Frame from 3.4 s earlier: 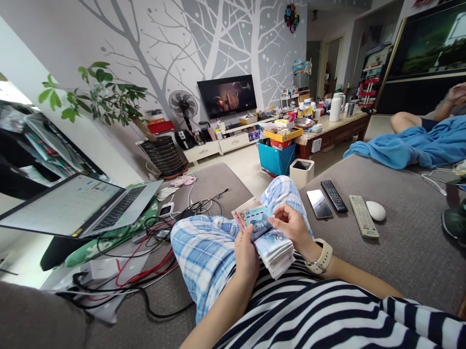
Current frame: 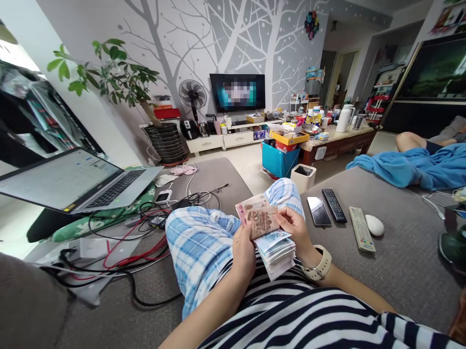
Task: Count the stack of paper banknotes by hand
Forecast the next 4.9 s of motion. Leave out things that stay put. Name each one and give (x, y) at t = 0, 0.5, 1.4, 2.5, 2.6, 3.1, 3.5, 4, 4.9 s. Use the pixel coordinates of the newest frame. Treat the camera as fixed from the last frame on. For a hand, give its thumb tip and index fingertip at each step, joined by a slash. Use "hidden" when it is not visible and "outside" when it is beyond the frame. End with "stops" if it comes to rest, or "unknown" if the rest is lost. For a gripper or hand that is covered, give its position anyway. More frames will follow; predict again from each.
left hand: (254, 221)/(259, 213) (255, 221)/(260, 215) (250, 222)/(259, 221) (250, 221)/(259, 220) (251, 220)/(258, 218) (257, 222)/(258, 216) (251, 220)/(258, 218) (250, 223)/(260, 224) (256, 222)/(257, 216)

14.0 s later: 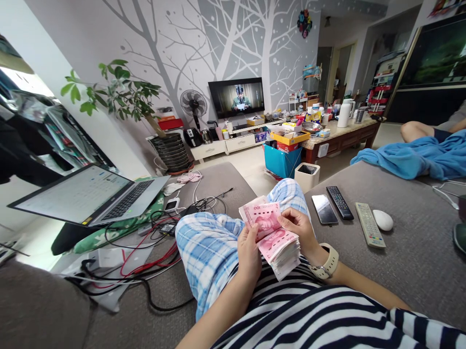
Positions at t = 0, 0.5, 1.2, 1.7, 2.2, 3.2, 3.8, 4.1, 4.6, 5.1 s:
left hand: (260, 224)/(261, 219) (249, 225)/(260, 225) (255, 227)/(265, 228) (253, 224)/(261, 227) (258, 224)/(261, 220) (254, 227)/(263, 224) (258, 224)/(260, 219) (260, 225)/(260, 221) (250, 224)/(258, 222) (252, 227)/(260, 224)

